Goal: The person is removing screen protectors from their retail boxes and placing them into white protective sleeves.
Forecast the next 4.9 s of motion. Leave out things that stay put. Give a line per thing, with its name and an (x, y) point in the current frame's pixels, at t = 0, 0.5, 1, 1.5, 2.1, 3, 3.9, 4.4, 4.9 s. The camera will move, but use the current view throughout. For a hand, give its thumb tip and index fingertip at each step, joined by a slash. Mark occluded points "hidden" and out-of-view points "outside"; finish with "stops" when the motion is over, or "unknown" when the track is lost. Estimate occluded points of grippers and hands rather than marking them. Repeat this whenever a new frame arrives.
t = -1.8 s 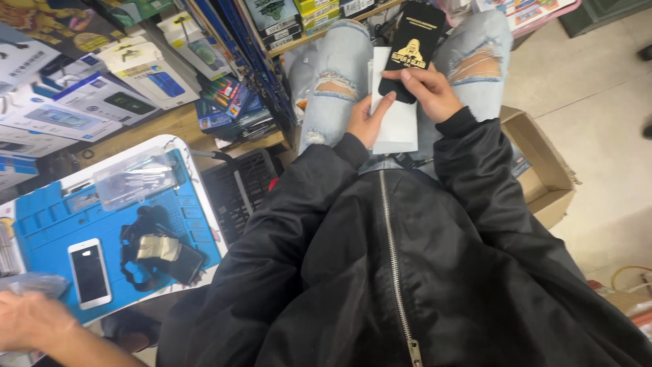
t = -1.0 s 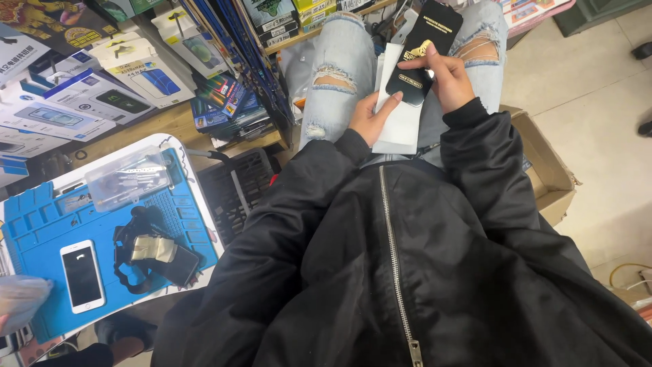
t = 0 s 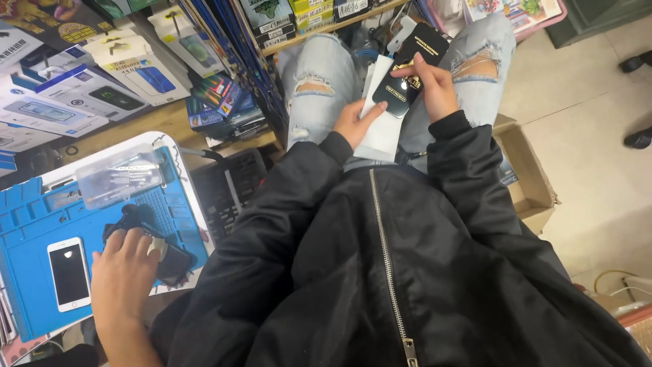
black screen protector with gold logo: (412, 68) (407, 71) (404, 64) (410, 65) (386, 53) (386, 57) (385, 55) (400, 67) (390, 60)
white protective sleeve: (383, 117) (383, 120) (382, 111) (384, 112) (369, 108) (369, 104) (368, 104) (376, 110) (371, 109)
stack of white sleeves: (376, 138) (375, 139) (378, 129) (379, 133) (370, 124) stops
left hand: (384, 104)/(389, 105) (385, 105)/(391, 103) (379, 95)/(383, 102) (382, 99)/(387, 100) (363, 89)/(369, 85) (362, 90)/(369, 90) (361, 86)/(368, 86) (372, 94)/(379, 100) (365, 91)/(371, 91)
right hand: (416, 56)/(394, 76) (424, 59)/(434, 29) (400, 83)/(384, 82) (435, 48)/(454, 15) (385, 92)/(367, 84) (398, 72)/(390, 45) (401, 71)/(380, 82) (424, 48)/(426, 21) (383, 92)/(372, 63)

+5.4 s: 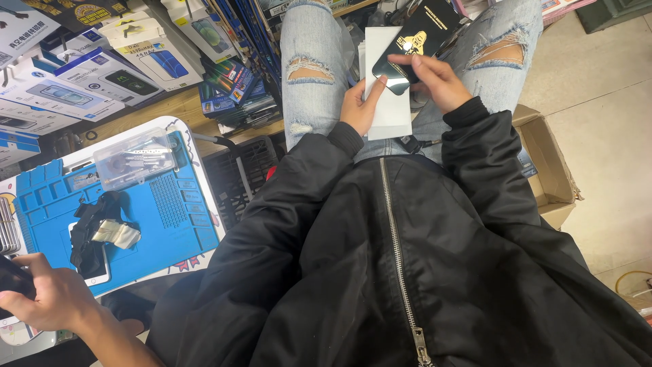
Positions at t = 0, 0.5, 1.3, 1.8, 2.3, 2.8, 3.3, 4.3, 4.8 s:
black screen protector with gold logo: (416, 46) (418, 50) (406, 42) (413, 47) (400, 42) (398, 41) (409, 45) (415, 49) (418, 52)
left hand: (384, 78)/(392, 83) (386, 80)/(393, 80) (378, 75)/(386, 77) (383, 78)/(390, 80) (374, 73)/(381, 76) (374, 74)/(381, 78) (381, 77)/(387, 80) (383, 79)/(391, 85) (386, 81)/(388, 96)
right hand: (413, 58)/(391, 60) (442, 35)/(458, 3) (415, 60)/(396, 57) (447, 34)/(460, 4) (405, 75)/(389, 58) (400, 82)/(382, 81) (428, 48)/(405, 54) (405, 72)/(388, 57) (412, 65)/(390, 70)

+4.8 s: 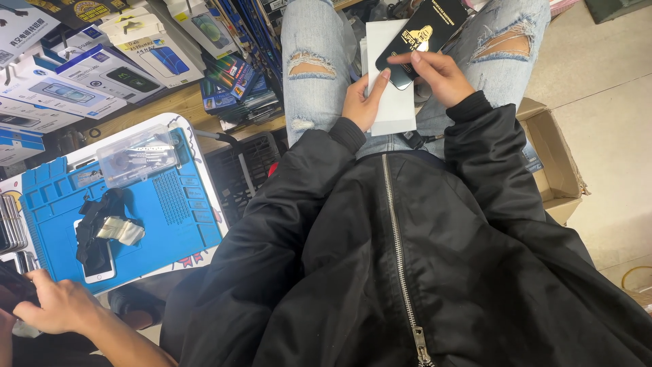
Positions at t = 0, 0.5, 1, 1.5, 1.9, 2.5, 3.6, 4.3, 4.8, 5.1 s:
black screen protector with gold logo: (420, 42) (426, 45) (431, 42) (434, 45) (426, 52) (474, 18) (431, 45) hidden hidden hidden
white protective sleeve: (392, 91) (395, 93) (398, 89) (403, 92) (404, 100) (405, 104) (403, 106) (395, 99) (401, 79) (522, 65)
stack of white sleeves: (390, 109) (392, 111) (392, 111) (395, 118) (379, 82) (391, 67) (387, 65) (371, 57) (371, 59) (387, 82)
left hand: (387, 73)/(390, 88) (389, 73)/(397, 81) (394, 76)/(402, 81) (402, 82)/(408, 76) (387, 71)/(397, 65) (403, 85)/(407, 89) (401, 81)/(403, 89) (386, 69)/(391, 79) (385, 70)/(388, 74) (382, 67)/(392, 80)
right hand: (413, 55)/(391, 61) (455, 22)/outside (437, 34)/(438, 32) (440, 34)/(440, 26) (427, 44)/(427, 37) (491, 12)/(483, 5) (437, 35)/(455, 9) (405, 69)/(404, 56) (413, 65)/(409, 47) (550, 39)/(549, 30)

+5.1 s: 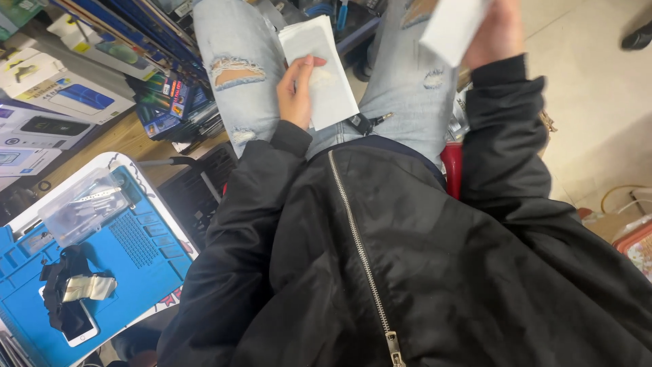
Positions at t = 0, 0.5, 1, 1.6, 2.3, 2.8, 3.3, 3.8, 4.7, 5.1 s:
white protective sleeve: (455, 22) (496, 138) (478, 151) hidden hidden hidden hidden hidden hidden hidden
stack of white sleeves: (319, 73) (322, 73) (320, 76) (321, 73) (304, 65) (313, 70) (317, 70) (324, 71) (324, 84) (330, 94)
white protective sleeve: (320, 75) (323, 75) (321, 77) (321, 75) (337, 64) (340, 62) (345, 64) (353, 61) (336, 55) (339, 69)
black screen protector with gold logo: hidden hidden hidden hidden hidden hidden hidden (357, 2) outside (359, 17)
left hand: (309, 59)/(324, 69) (311, 59)/(325, 70) (308, 61)/(323, 71) (303, 74)/(324, 59) (321, 63)/(308, 42) (341, 79)/(328, 64) (344, 81)/(332, 66) (346, 82)/(339, 64) (326, 67)/(328, 62) (330, 69)/(338, 64)
right hand: outside (502, 138)/(501, 133) (475, 176)/(475, 167) outside (335, 30)/(342, 13) (344, 15)/(346, 12) (353, 12)/(358, 25) outside/(374, 9) outside outside

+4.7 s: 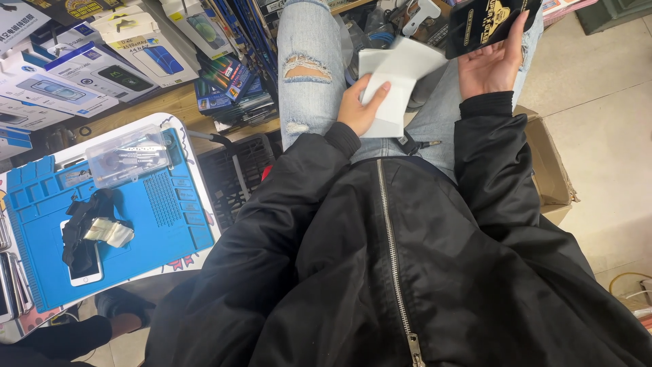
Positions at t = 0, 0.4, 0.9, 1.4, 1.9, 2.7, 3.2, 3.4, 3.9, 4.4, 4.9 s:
white protective sleeve: (398, 76) (399, 90) (394, 85) (384, 86) (395, 91) (387, 87) (392, 87) (398, 94) (399, 95) (390, 88) (392, 89)
black screen protector with gold logo: (491, 20) (429, 49) (418, 47) (396, 35) (420, 48) (405, 40) (417, 44) (425, 50) (427, 54) (410, 42) (415, 43)
left hand: (387, 85)/(388, 81) (393, 87)/(398, 85) (388, 83)/(393, 83) (375, 74)/(379, 68) (389, 83)/(395, 82) (381, 77)/(384, 80) (387, 81)/(394, 81) (392, 85)/(399, 87) (394, 88)/(401, 89) (383, 80)/(388, 80) (387, 81)/(392, 82)
right hand: (520, 16)/(493, 10) (455, 26)/(452, 29) (439, 33)/(449, 2) (399, 71)/(376, 69) (459, 24)/(444, 3) (401, 70)/(380, 57) (416, 52)/(393, 63) (440, 33)/(411, 46) (451, 29)/outside (400, 70)/(380, 62) (418, 49)/(393, 58)

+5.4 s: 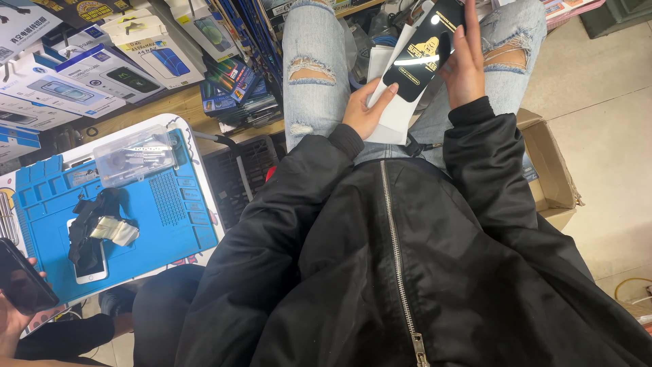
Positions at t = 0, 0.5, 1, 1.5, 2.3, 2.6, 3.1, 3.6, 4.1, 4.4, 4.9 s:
white protective sleeve: (400, 94) (387, 87) (394, 91) (394, 91) (384, 83) (385, 85) (399, 94) (392, 90) (389, 88) (403, 98) (398, 96)
black screen protector with gold logo: (426, 51) (401, 38) (417, 46) (416, 46) (394, 33) (398, 36) (424, 50) (411, 44) (407, 42) (430, 57) (423, 53)
left hand: (395, 86)/(399, 92) (381, 76)/(386, 72) (389, 83)/(394, 78) (389, 83)/(394, 82) (376, 75)/(382, 72) (378, 75)/(384, 77) (394, 86)/(399, 88) (386, 81)/(391, 77) (383, 79)/(388, 73) (398, 90)/(404, 87) (394, 87)/(399, 89)
right hand: (458, 29)/(466, 0) (407, 70)/(386, 67) (444, 39)/(421, 37) (443, 37)/(445, 7) (411, 67)/(388, 79) (422, 56)/(394, 75) (466, 28)/(464, 2) (420, 56)/(409, 30) (407, 74)/(391, 66) (456, 34)/(440, 17) (431, 46)/(434, 11)

